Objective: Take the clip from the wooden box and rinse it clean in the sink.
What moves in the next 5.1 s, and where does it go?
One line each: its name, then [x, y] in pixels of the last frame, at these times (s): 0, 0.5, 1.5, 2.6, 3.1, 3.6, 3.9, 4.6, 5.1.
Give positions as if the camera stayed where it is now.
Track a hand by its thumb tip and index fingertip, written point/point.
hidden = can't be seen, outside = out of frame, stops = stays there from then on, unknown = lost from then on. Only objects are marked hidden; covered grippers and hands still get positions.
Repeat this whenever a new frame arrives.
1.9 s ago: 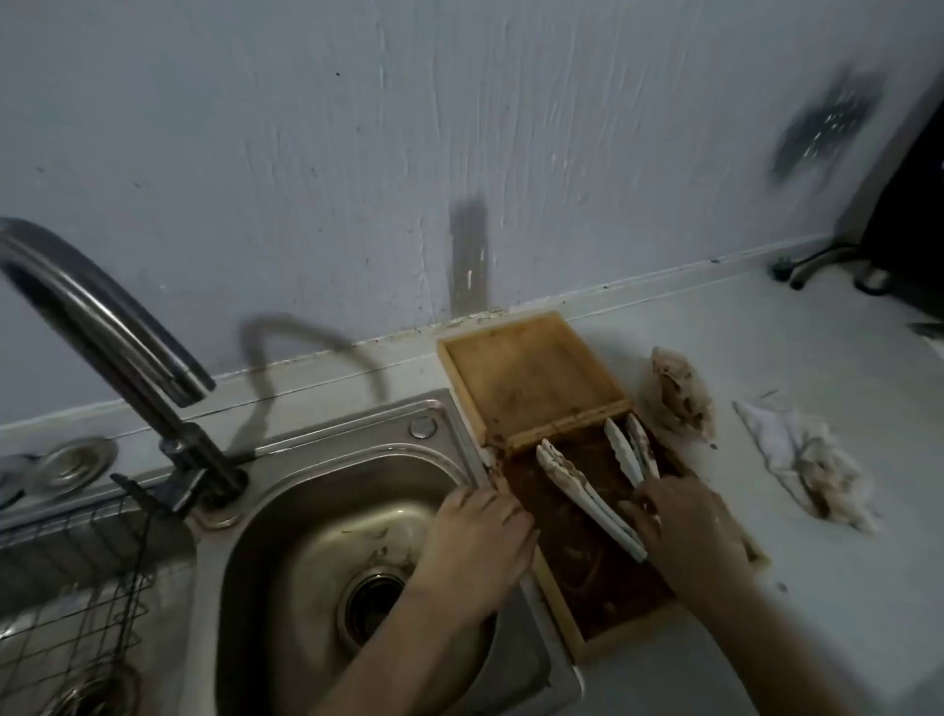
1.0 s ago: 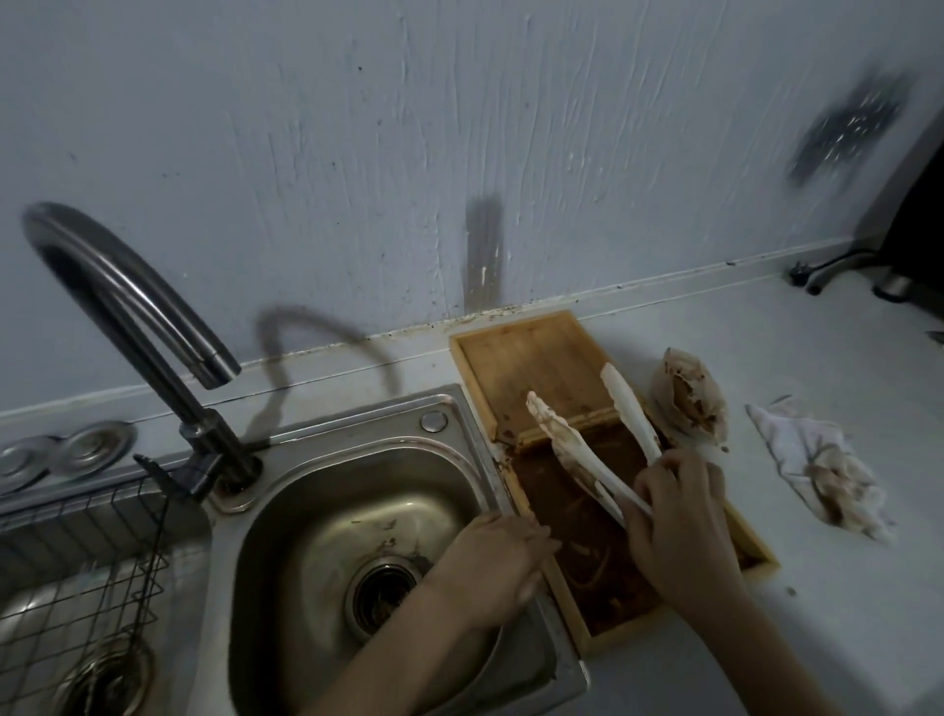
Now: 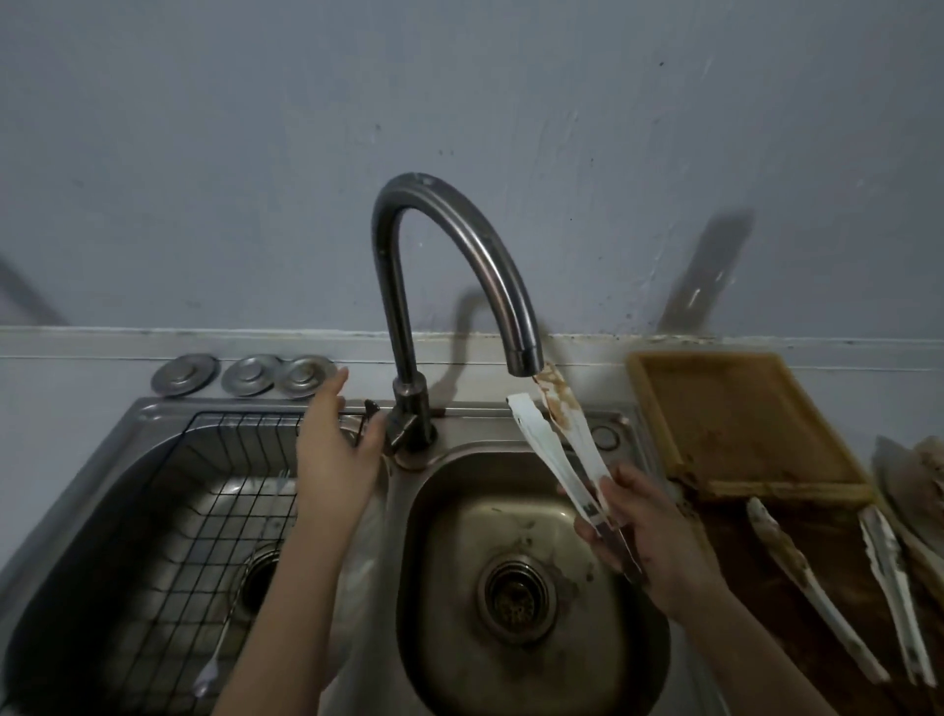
white plastic tongs: [578, 465] [559, 466] [562, 472] [558, 470] [517, 489] [519, 500] [528, 506] [521, 523] [542, 538]
metal faucet lever: [370, 418] [375, 420] [365, 430] [364, 431] [372, 438] stops
left hand: [380, 412]/[351, 370] [374, 402]/[377, 402] [366, 420]/[369, 415] [361, 426]/[365, 415] [531, 507]/[536, 519] [522, 488]/[535, 523] [541, 491]/[545, 529] [455, 456]/[480, 498] [475, 457]/[486, 510]
right hand: [593, 478]/[571, 477] [581, 460]/[546, 490] [580, 475]/[553, 486] [577, 480]/[557, 499] [537, 520]/[534, 549] [542, 531]/[543, 559] [549, 537]/[550, 566] [548, 553]/[565, 593] [574, 564]/[596, 607]

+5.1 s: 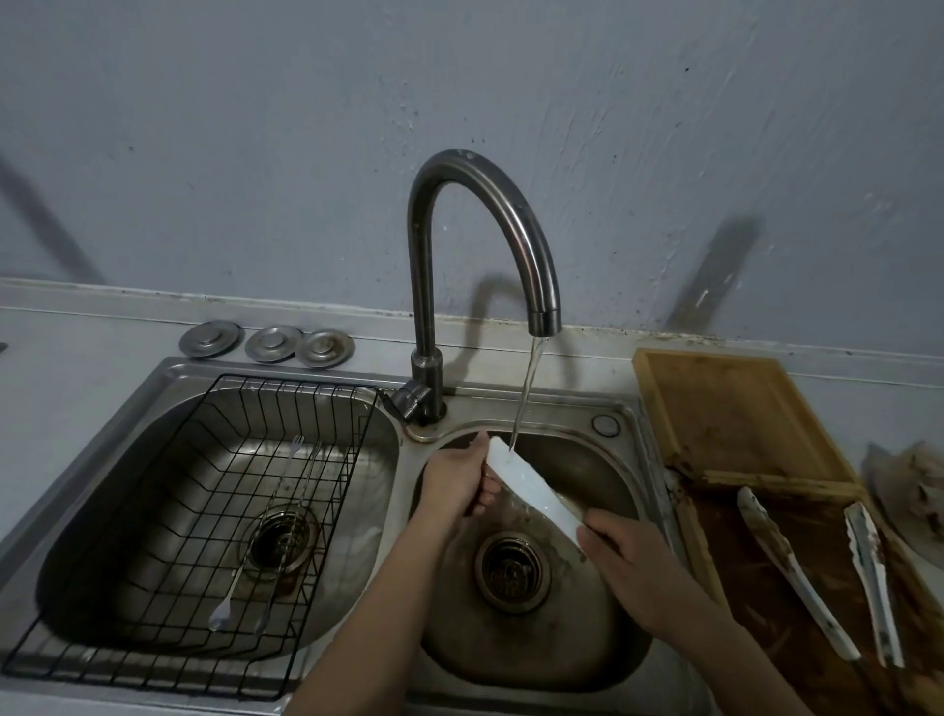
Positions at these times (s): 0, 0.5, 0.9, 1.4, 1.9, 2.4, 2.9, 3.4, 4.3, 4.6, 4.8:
white plastic tongs: [546, 502] [567, 478] [558, 476] [558, 484] [548, 473] [521, 477] [532, 478] [532, 488] [529, 468] [532, 483] [544, 490]
left hand: [486, 428]/[494, 475] [543, 469]/[511, 446] [508, 462]/[499, 438] [529, 480]/[526, 475] [518, 468]/[523, 453] [537, 475]/[479, 434] [537, 451]/[471, 433] [505, 435]/[459, 422] [443, 439]/[464, 437] [447, 416]/[470, 438] [491, 464]/[491, 457]
right hand: [574, 527]/[593, 563] [567, 513]/[575, 506] [569, 525]/[569, 500] [567, 533]/[562, 505] [555, 534]/[550, 511] [532, 537]/[523, 504] [557, 528]/[545, 514] [571, 535]/[554, 533] [515, 434]/[539, 437] [533, 451]/[538, 468] [544, 472]/[552, 494]

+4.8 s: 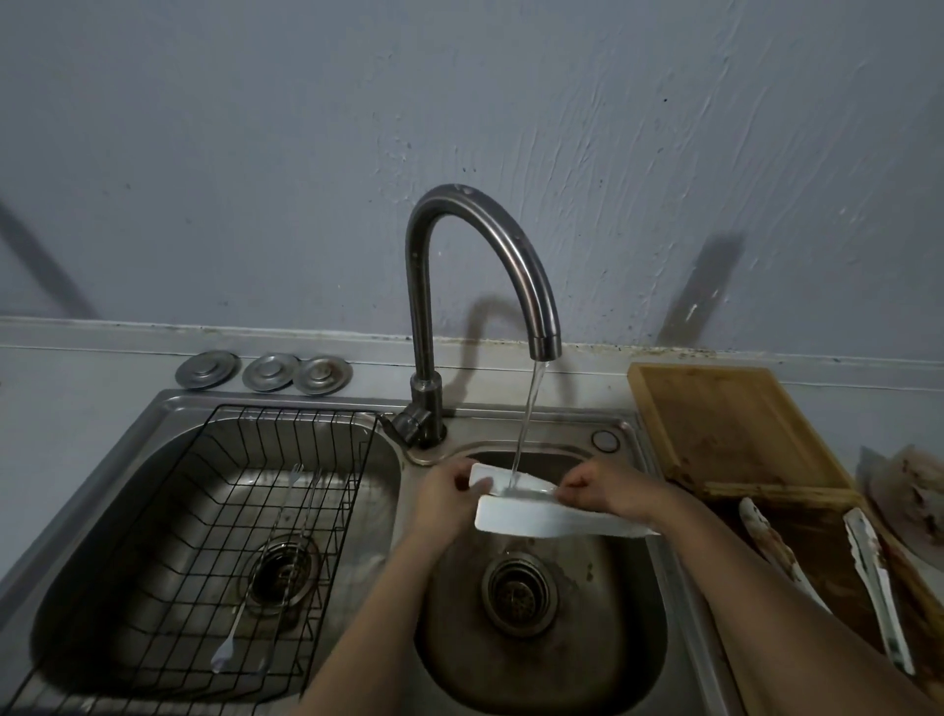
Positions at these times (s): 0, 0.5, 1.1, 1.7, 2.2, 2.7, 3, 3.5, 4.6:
white plastic tongs: [549, 509] [568, 509] [565, 516] [510, 468] [502, 466] [504, 461] [508, 465] [510, 472] [550, 452]
metal faucet lever: [391, 428] [391, 428] [391, 428] [391, 428] [391, 428] [391, 428] [391, 428] [391, 428] [400, 406]
left hand: [495, 486]/[495, 478] [518, 482]/[519, 469] [509, 456]/[517, 463] [465, 429]/[469, 423] [485, 465]/[508, 451] [473, 460]/[475, 458] [446, 430]/[449, 440] [464, 411]/[500, 420] [405, 419]/[395, 405]
right hand: [548, 492]/[557, 513] [575, 512]/[567, 518] [554, 501]/[545, 517] [540, 454]/[549, 508] [476, 418]/[478, 423] [528, 387]/[535, 436] [561, 429]/[556, 439] [524, 473]/[541, 524] [556, 462]/[547, 487]

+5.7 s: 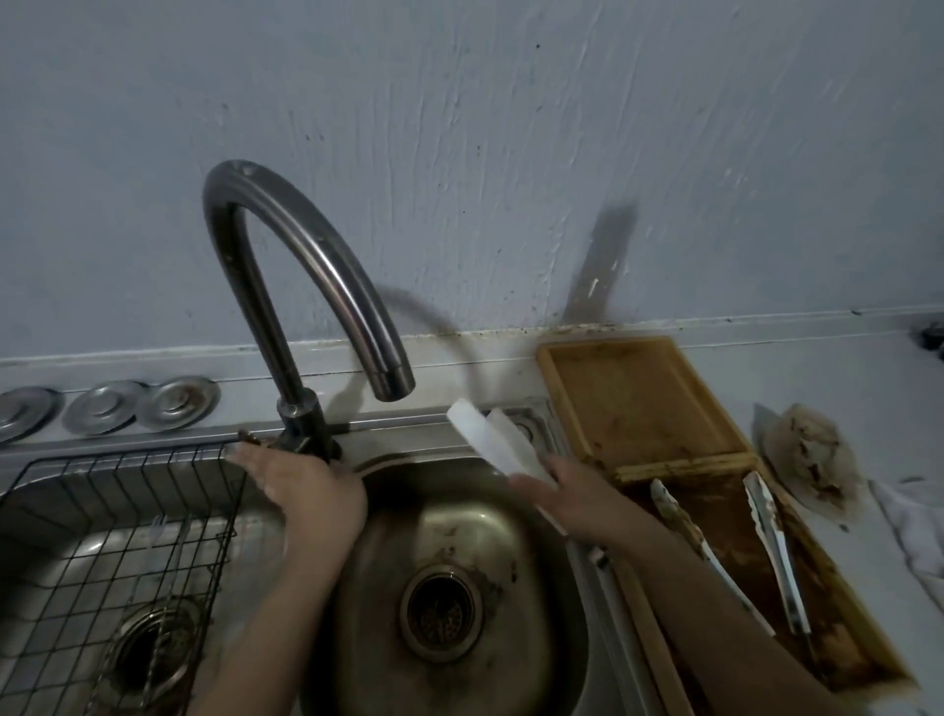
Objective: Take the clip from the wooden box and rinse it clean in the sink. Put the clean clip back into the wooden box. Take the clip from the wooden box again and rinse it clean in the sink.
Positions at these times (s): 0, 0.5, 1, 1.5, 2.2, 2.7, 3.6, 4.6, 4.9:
white plastic tongs: [524, 469] [637, 406] [618, 393] [620, 403] stops
white plastic tongs: [748, 561] [748, 561] [748, 561] [748, 561] [742, 554] [722, 551] [714, 556] [445, 497] [436, 499]
left hand: [327, 465]/[254, 462] [558, 442]/[580, 410] [556, 466]/[582, 420] [587, 493]/[621, 455] [614, 621]/[671, 601] [600, 642]/[655, 601] [624, 608]/[657, 592] [264, 428]/[258, 429] [249, 425]/[251, 435]
right hand: [503, 472]/[512, 458] [622, 418]/[655, 398] [609, 409]/[642, 379] [729, 423]/[725, 404] [727, 588]/[762, 566] [717, 608]/[752, 580] [697, 585]/[756, 543] [431, 538]/[466, 463] [422, 543]/[454, 468]

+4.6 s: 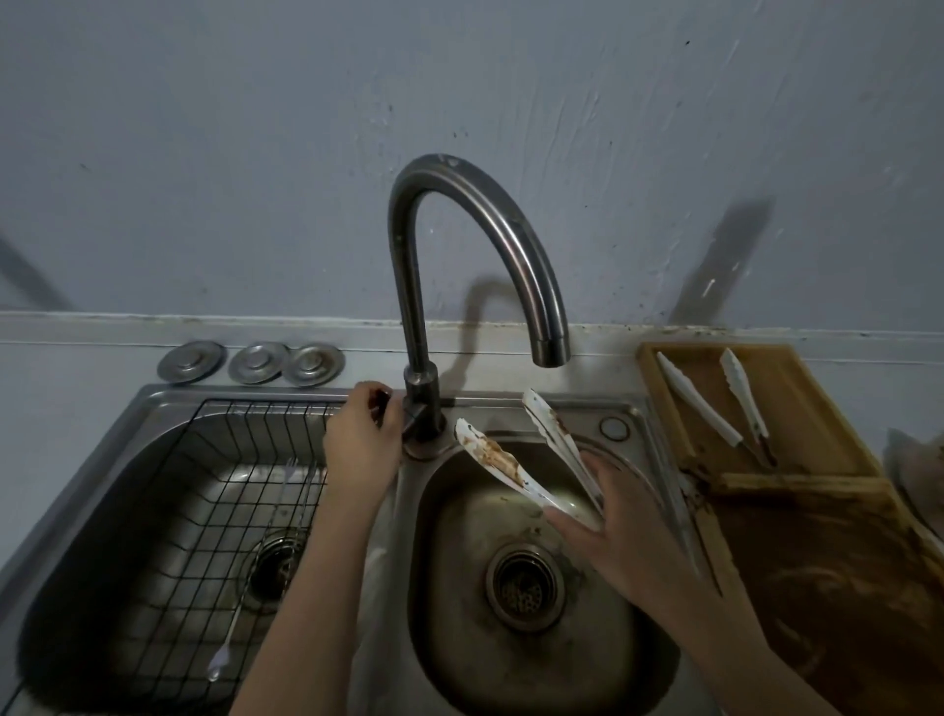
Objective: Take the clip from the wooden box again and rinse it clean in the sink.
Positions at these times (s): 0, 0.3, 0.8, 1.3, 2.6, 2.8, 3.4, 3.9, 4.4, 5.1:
white plastic tongs: [552, 472] [543, 474] [546, 470] [547, 472] [526, 486] [514, 479] [503, 467] [516, 484] [547, 493] [554, 492]
metal faucet lever: [382, 406] [384, 405] [381, 411] [384, 414] [383, 427] stops
left hand: [398, 390]/[389, 391] [385, 387]/[383, 397] [375, 397]/[378, 403] [370, 403]/[381, 421] [520, 469]/[541, 504] [491, 461]/[518, 478] [505, 470]/[507, 465] [520, 481]/[549, 497] [499, 453]/[543, 504] [474, 452]/[511, 479]
right hand: [540, 506]/[572, 444] [531, 508]/[559, 448] [537, 505]/[564, 450] [539, 506]/[571, 451] [534, 510]/[536, 508] [537, 490]/[535, 464] [523, 429]/[533, 466] [529, 485]/[561, 521] [567, 510]/[597, 562] [560, 519]/[602, 518]

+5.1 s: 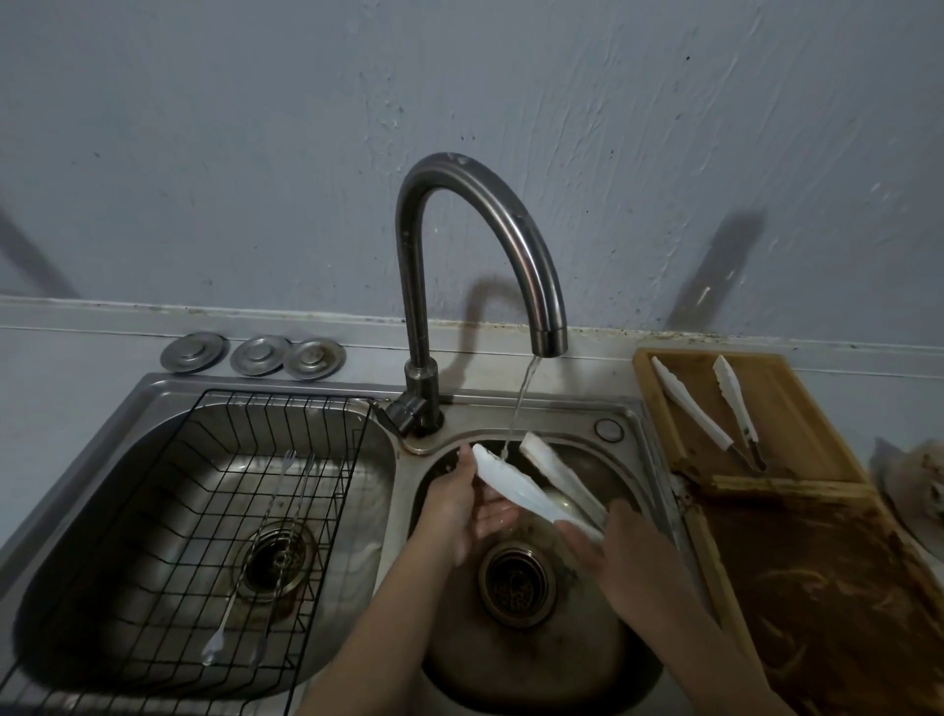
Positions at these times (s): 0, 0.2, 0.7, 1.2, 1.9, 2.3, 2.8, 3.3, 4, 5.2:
white plastic tongs: [549, 489] [552, 475] [565, 453] [593, 474] [584, 481] [536, 452] [553, 455] [552, 446] [543, 464] [521, 525]
left hand: [472, 446]/[508, 473] [485, 443]/[474, 427] [504, 466]/[470, 416] [492, 451]/[507, 454] [500, 471]/[502, 475] [515, 457]/[506, 430] [520, 445]/[511, 419] [518, 411]/[525, 412] [491, 436]/[493, 424] [477, 462]/[518, 487]
right hand: [555, 513]/[596, 514] [553, 508]/[595, 486] [572, 503]/[600, 440] [616, 545]/[635, 498] [603, 528]/[622, 494] [548, 493]/[570, 477] [558, 496]/[570, 501] [555, 488]/[566, 489] [558, 487]/[562, 486] [525, 510]/[529, 513]

